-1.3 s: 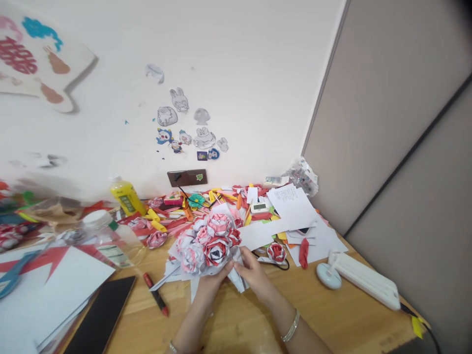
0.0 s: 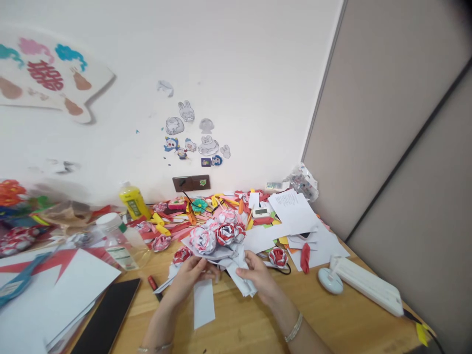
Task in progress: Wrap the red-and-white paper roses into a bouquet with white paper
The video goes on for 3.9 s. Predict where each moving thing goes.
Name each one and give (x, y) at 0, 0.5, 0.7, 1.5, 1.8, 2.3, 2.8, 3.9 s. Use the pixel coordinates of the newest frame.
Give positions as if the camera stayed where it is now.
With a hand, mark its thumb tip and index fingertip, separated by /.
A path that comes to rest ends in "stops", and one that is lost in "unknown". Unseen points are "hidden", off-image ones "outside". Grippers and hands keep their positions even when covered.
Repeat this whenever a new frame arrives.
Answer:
paper rose bouquet in white wrapping: (220, 248) (220, 248) (222, 244) (210, 249) (215, 250) (221, 250) (224, 251) (220, 249)
left hand: (211, 256)/(215, 263) (193, 244)/(189, 262) (190, 246)/(201, 262) unknown
right hand: (235, 271)/(236, 256) (231, 276)/(235, 263) (231, 273)/(236, 261) (233, 269)/(230, 259) (235, 264)/(236, 266) (237, 267)/(241, 272) (235, 267)/(234, 263) (237, 267)/(242, 276)

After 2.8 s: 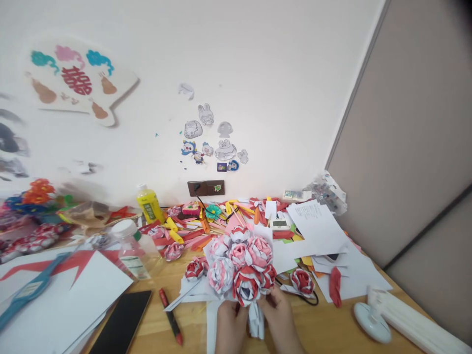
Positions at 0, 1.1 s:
left hand: (251, 297)/(253, 313) (255, 292)/(256, 290)
right hand: (256, 292)/(253, 285) (257, 292)/(263, 304)

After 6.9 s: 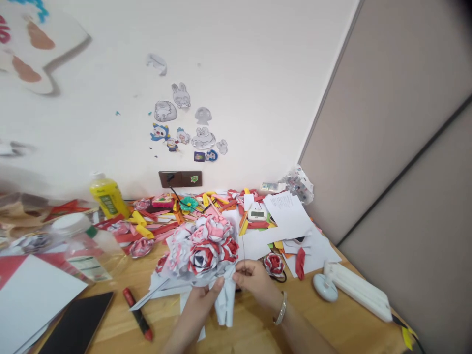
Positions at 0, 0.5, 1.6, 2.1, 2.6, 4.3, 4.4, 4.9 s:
paper rose bouquet in white wrapping: (208, 258) (212, 257) (215, 259) (212, 265) (211, 264) (212, 264) (215, 256) (222, 257)
right hand: (231, 276)/(234, 276) (238, 282)/(240, 281) (235, 283)/(230, 286) (239, 277)/(240, 288) (232, 285)/(239, 292) (237, 283)/(244, 297) (238, 276)/(244, 289) (238, 280)/(240, 295)

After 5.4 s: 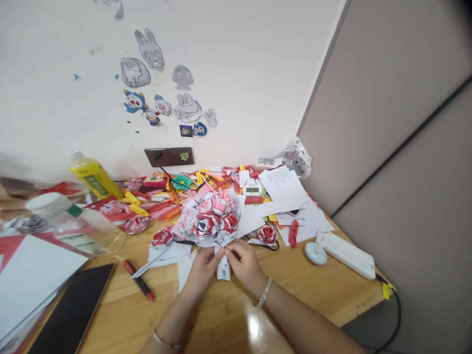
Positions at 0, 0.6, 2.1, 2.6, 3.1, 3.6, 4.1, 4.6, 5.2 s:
paper rose bouquet in white wrapping: (210, 224) (211, 226) (207, 239) (206, 243) (205, 233) (200, 236) (196, 235) (205, 229) (216, 230)
right hand: (226, 249)/(226, 260) (226, 251)/(226, 262) (228, 252)/(224, 252) (225, 256)/(220, 254) (229, 250)/(229, 261) (227, 252)/(222, 258) (219, 261)/(214, 255) (223, 253)/(221, 256) (222, 251)/(226, 260)

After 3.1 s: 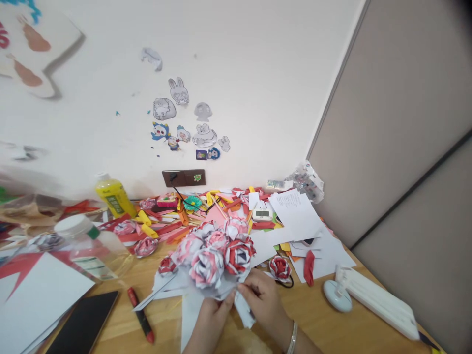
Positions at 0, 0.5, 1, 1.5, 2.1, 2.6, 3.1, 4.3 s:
paper rose bouquet in white wrapping: (215, 262) (210, 264) (206, 264) (216, 258) (227, 258) (233, 261) (245, 250) (241, 251)
right hand: (240, 284)/(240, 298) (238, 286)/(232, 293) (230, 297)/(224, 289) (234, 288)/(231, 290) (232, 285)/(237, 295) (228, 292)/(228, 283) (234, 281)/(233, 272) (234, 282)/(239, 288)

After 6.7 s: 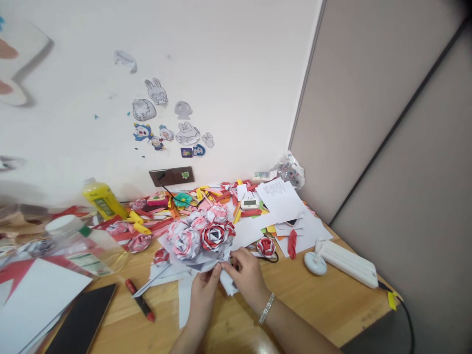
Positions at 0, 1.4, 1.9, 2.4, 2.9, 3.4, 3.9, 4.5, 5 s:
left hand: (220, 262)/(223, 257) (218, 266)/(224, 276) (221, 266)/(226, 270) (217, 259)/(222, 264) (219, 259)/(225, 274) (222, 260)/(225, 276) (218, 260)/(221, 272) (218, 266)/(221, 268) (220, 265)/(223, 254)
right hand: (225, 262)/(228, 265) (228, 261)/(227, 269) (223, 264)/(224, 255) (221, 266)/(219, 263) (227, 266)/(222, 270) (228, 269)/(222, 268) (229, 264)/(218, 264) (222, 264)/(222, 273) (227, 256)/(228, 265)

